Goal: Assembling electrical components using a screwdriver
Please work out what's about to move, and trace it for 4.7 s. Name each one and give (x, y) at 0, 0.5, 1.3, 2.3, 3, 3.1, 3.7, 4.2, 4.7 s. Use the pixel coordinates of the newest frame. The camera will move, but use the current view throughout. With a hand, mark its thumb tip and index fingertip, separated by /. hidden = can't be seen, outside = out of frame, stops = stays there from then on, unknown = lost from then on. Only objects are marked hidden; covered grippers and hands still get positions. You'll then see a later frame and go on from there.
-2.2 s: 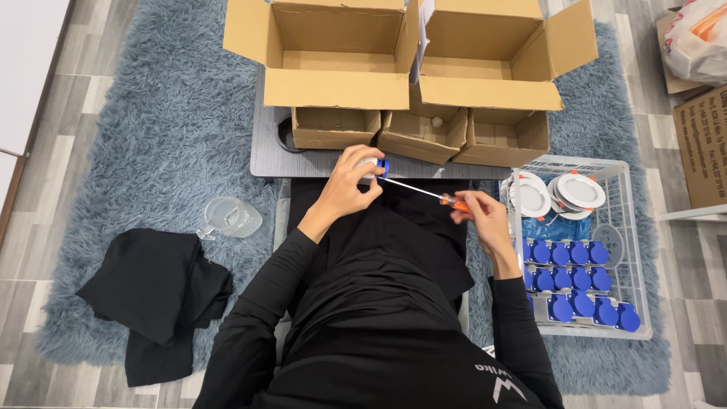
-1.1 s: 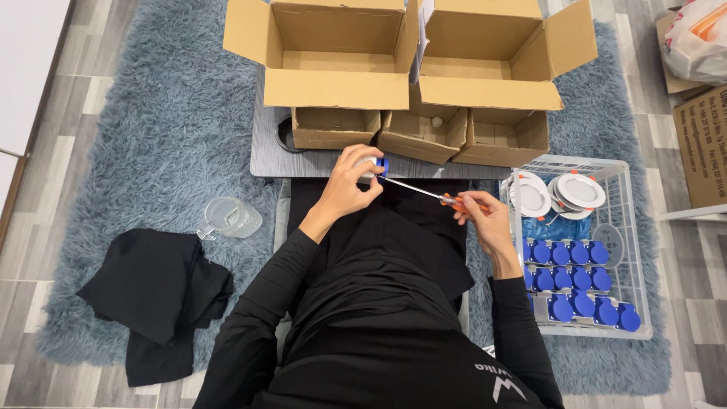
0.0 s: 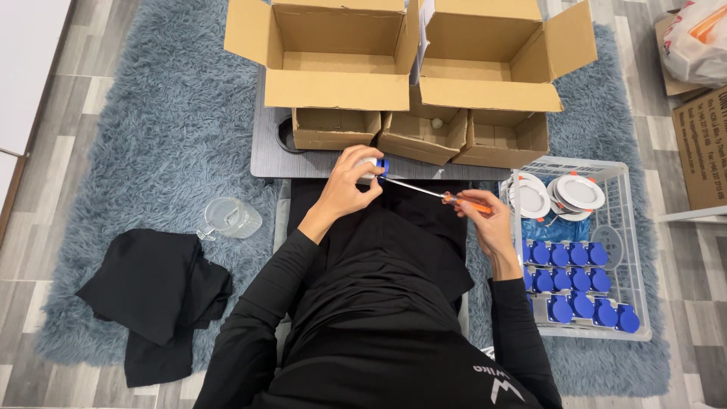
left hand: (375, 179)/(382, 173) (375, 180)/(383, 173) (377, 180)/(383, 172) (384, 174)/(384, 170) (378, 180)/(371, 151) (384, 186)/(376, 150) (374, 192)/(380, 173) stops
right hand: (462, 201)/(465, 190) (461, 204)/(465, 190) (471, 198)/(468, 189) (480, 200)/(477, 194) (483, 197)/(479, 189) (482, 197)/(480, 188) (489, 195)/(483, 189) (484, 195)/(478, 191) (478, 201)/(475, 192)

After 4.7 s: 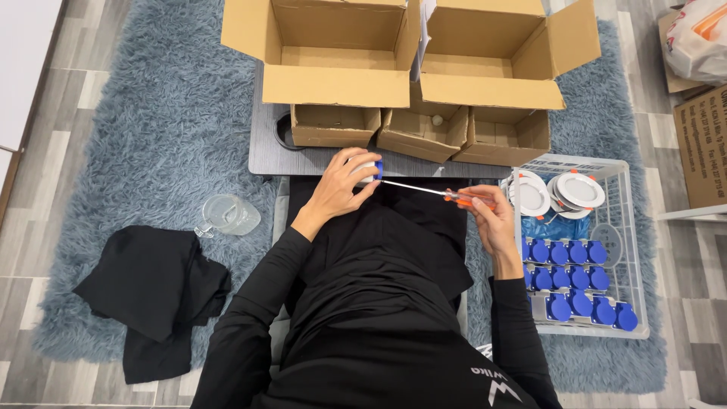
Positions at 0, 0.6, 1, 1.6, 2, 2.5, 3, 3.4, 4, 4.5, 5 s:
right hand: (477, 197)/(475, 188) (463, 201)/(462, 189) (463, 200)/(467, 188) (463, 199)/(461, 190) (463, 199)/(464, 189) (459, 201)/(461, 189) (461, 200)/(463, 187) (462, 199)/(464, 186) (467, 199)/(467, 190) (472, 201)/(470, 195) (477, 200)/(473, 196)

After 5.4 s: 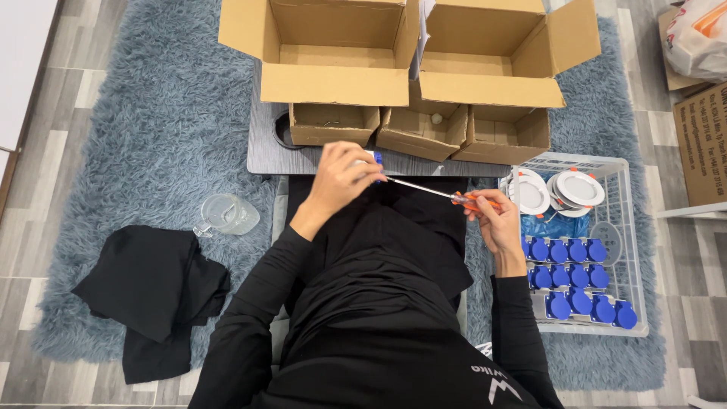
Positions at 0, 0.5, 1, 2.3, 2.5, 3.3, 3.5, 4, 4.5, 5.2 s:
orange-handled screwdriver: (448, 195) (409, 214) (395, 218) (391, 215) (390, 215) (414, 198) stops
blue socket cover with black core: (377, 160) (378, 167) (376, 170) (372, 165) (371, 165) (396, 197) (399, 196) (372, 176) (357, 167) (357, 169)
white socket base: (363, 161) (360, 167) (366, 168) hidden hidden (378, 153) stops
small metal screw: (384, 175) (320, 118) hidden hidden hidden hidden hidden hidden hidden hidden
left hand: (387, 173)/(379, 169) (338, 119)/(316, 122) (379, 190)/(387, 160) (372, 186)/(381, 157) (371, 185)/(379, 157) (406, 219)/(398, 192) (405, 219)/(397, 193) (385, 193)/(366, 171) (360, 173)/(351, 153) (355, 170)/(356, 154)
right hand: (481, 198)/(475, 194) (437, 211)/(434, 207) (415, 224)/(413, 213) (410, 223)/(408, 214) (410, 223)/(407, 215) (409, 182)/(405, 172) (411, 179)/(407, 179) (522, 131)/(519, 129) (468, 172)/(467, 163) (428, 199)/(425, 187)

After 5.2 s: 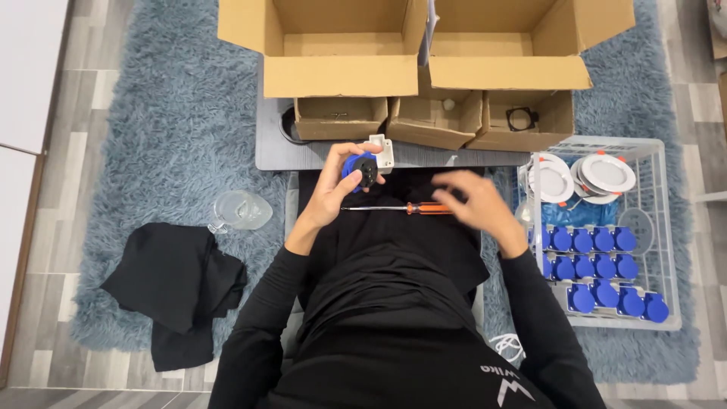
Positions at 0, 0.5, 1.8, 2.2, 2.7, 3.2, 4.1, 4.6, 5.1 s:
orange-handled screwdriver: (401, 208) (404, 210) (423, 216) (421, 218) (408, 222) (405, 223) (404, 226) (399, 234) (397, 234)
blue socket cover with black core: (360, 170) (354, 168) (345, 180) (345, 182) (337, 181) (336, 183) (329, 183) (334, 188) (333, 187)
left hand: (358, 172)/(359, 154) (334, 158)/(354, 146) (357, 170)/(357, 173) (359, 169)/(356, 178) (352, 163)/(350, 179) (351, 162)/(349, 180) (344, 165)/(342, 180) (352, 172)/(348, 188) (352, 171)/(347, 189)
right hand: (439, 195)/(436, 183) (428, 220)/(426, 206) (444, 219)/(444, 209) (438, 219)/(439, 209) (422, 230)/(420, 218) (421, 230)/(417, 219) (421, 232)/(423, 220) (417, 242)/(406, 238) (411, 243)/(403, 236)

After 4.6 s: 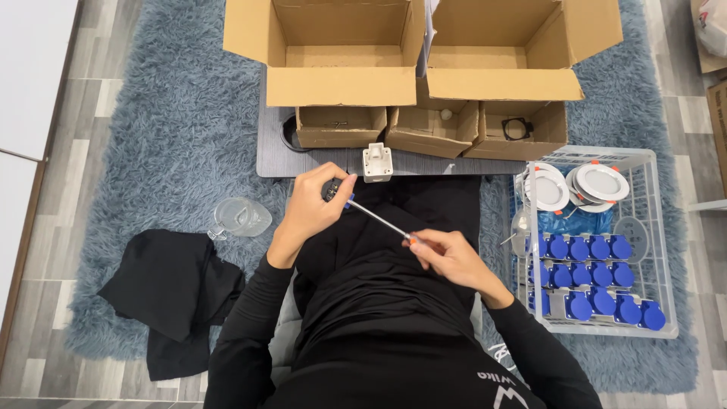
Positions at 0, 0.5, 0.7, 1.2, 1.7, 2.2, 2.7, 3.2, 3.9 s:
right hand: (416, 246)/(405, 242) (410, 247)/(402, 240) (407, 246)/(407, 232) (410, 243)/(400, 239) (409, 242)/(404, 232) (409, 243)/(402, 235) (408, 241)/(409, 227) (403, 242)/(406, 228) (404, 244)/(402, 231)

